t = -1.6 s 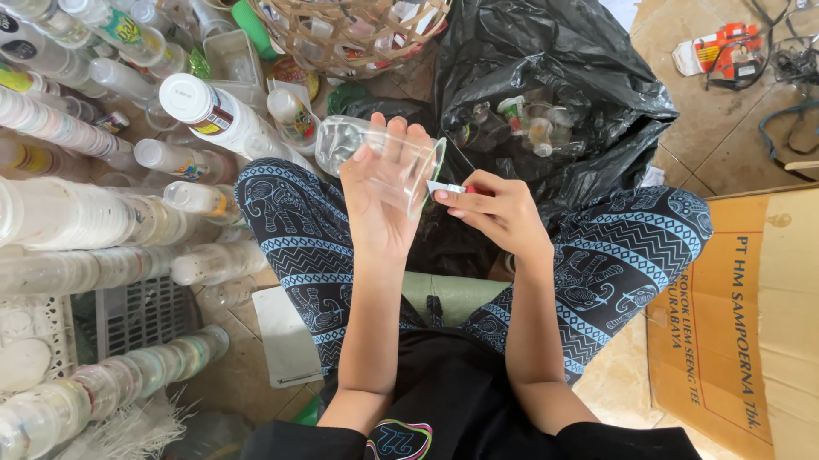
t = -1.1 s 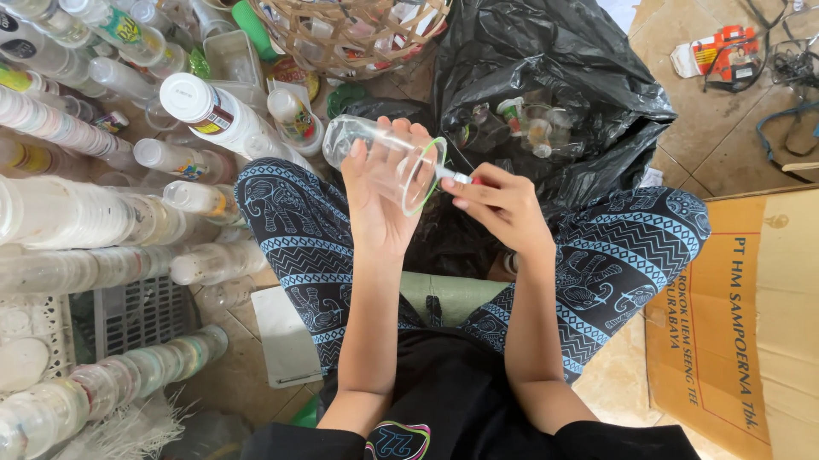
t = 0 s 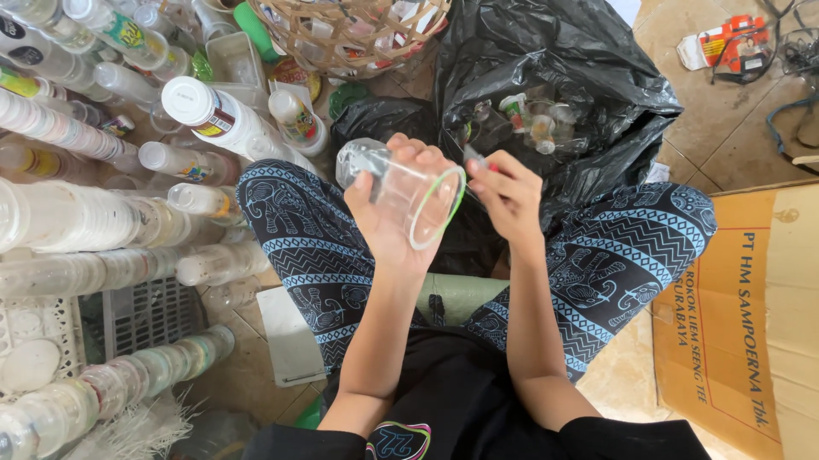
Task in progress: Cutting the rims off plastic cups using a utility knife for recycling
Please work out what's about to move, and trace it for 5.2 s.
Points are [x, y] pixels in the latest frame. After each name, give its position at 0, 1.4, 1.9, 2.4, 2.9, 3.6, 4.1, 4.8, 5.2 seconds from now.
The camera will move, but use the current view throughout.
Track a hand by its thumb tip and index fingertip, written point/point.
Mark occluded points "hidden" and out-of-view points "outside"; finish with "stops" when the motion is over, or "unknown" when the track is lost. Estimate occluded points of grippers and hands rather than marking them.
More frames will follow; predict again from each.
clear plastic cup with green rim: [402, 189] [388, 163] [398, 182] [397, 177] [394, 196] [383, 163] [387, 157] [418, 167] [419, 158]
red utility knife: [488, 167] [505, 169] [500, 178] [506, 187] [516, 202] [480, 213] [473, 193] [474, 213] [470, 200]
left hand: [355, 172]/[383, 144] [347, 151]/[383, 124] [421, 215]/[384, 138] [445, 200]/[347, 122] [453, 244]/[359, 149] [354, 161]/[372, 110] [354, 153]/[380, 106] [414, 165]/[409, 109] [414, 155]/[412, 114]
right hand: [473, 183]/[463, 168] [456, 170]/[513, 113] [473, 176]/[481, 143] [460, 190]/[489, 162] [451, 219]/[503, 196] [420, 216]/[465, 215] [457, 190]/[458, 192] [447, 211]/[457, 191] [445, 202]/[459, 189]

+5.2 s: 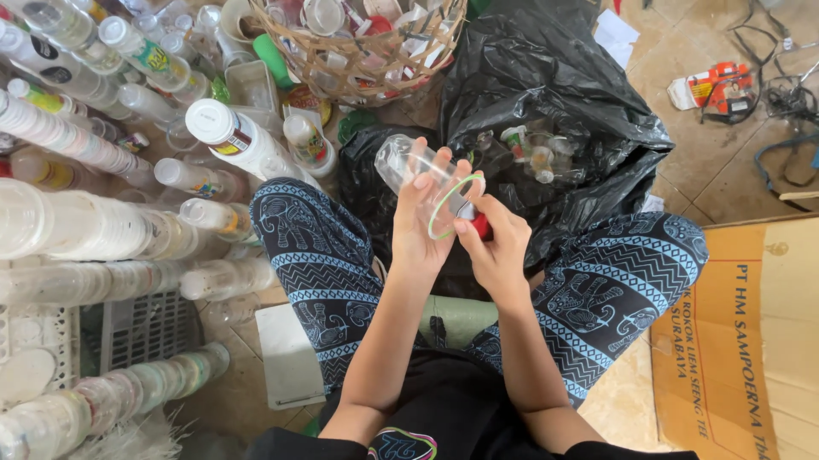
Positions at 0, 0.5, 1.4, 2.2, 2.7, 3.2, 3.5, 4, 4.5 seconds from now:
clear plastic cup with green rim: [429, 183] [429, 182] [407, 208] [399, 223] [413, 220] [395, 200] [397, 202] [397, 203] [389, 207]
red utility knife: [477, 224] [477, 217] [488, 240] [487, 261] [490, 239] [462, 234] [457, 251] [456, 247] [455, 258]
left hand: [425, 180]/[423, 142] [424, 183]/[418, 150] [421, 224]/[384, 151] [448, 247]/[372, 158] [441, 223]/[393, 170] [414, 198]/[371, 159] [417, 195]/[370, 160] [431, 194]/[369, 171] [412, 202]/[356, 171]
right hand: [453, 224]/[466, 213] [454, 224]/[465, 214] [482, 248]/[480, 220] [473, 273]/[463, 255] [486, 245]/[475, 253] [465, 232]/[455, 247] [469, 223]/[447, 243] [470, 205]/[446, 233] [463, 224]/[441, 246]

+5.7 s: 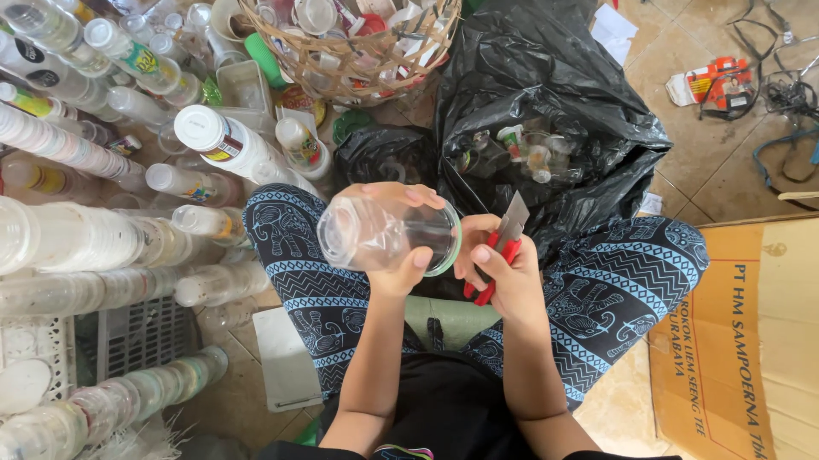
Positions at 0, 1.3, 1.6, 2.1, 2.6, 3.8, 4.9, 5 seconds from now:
clear plastic cup with green rim: [389, 234] [411, 250] [411, 248] [376, 232] [395, 227] [407, 218] [446, 195] [447, 198]
red utility knife: [499, 249] [497, 244] [493, 242] [496, 239] [489, 244] [498, 236] [514, 229] [515, 232]
left hand: [435, 250]/[374, 181] [461, 254]/[417, 214] [456, 255]/[416, 213] [422, 240]/[377, 182] [438, 245]/[393, 190] [450, 236]/[403, 184] [482, 223]/[458, 174] [485, 224]/[464, 175]
right hand: [473, 250]/[457, 230] [461, 241]/[456, 238] [460, 242]/[455, 240] [458, 238]/[455, 232] [451, 241]/[443, 234] [462, 237]/[461, 238] [480, 227]/[475, 222] [485, 227]/[478, 220]

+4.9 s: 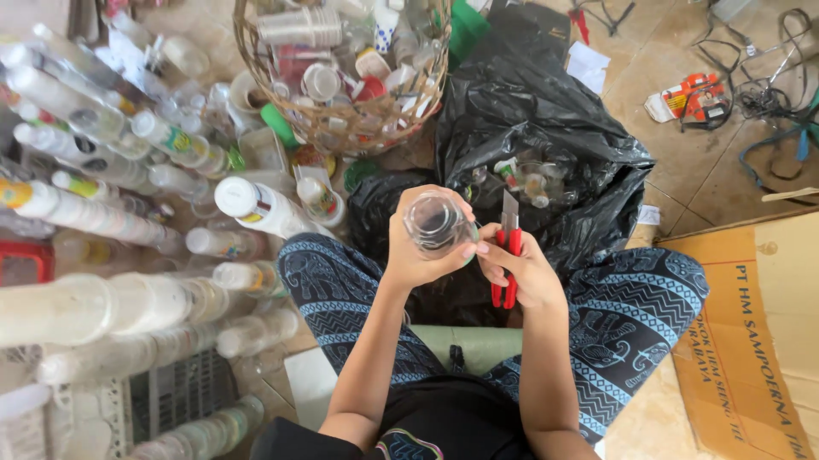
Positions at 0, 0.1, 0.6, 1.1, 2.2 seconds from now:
clear plastic cup with green rim: [439, 224] [440, 227] [403, 206] [430, 181] [459, 180]
red utility knife: [508, 248] [509, 251] [507, 217] [540, 203] [559, 199]
left hand: [475, 246]/[447, 204] [477, 247]/[453, 205] [440, 231]/[397, 162] [403, 198]/[421, 153] [444, 209]/[451, 142]
right hand: [476, 249]/[470, 245] [480, 249]/[473, 243] [475, 228]/[470, 223] [510, 187]/[497, 184] [522, 194]/[517, 187]

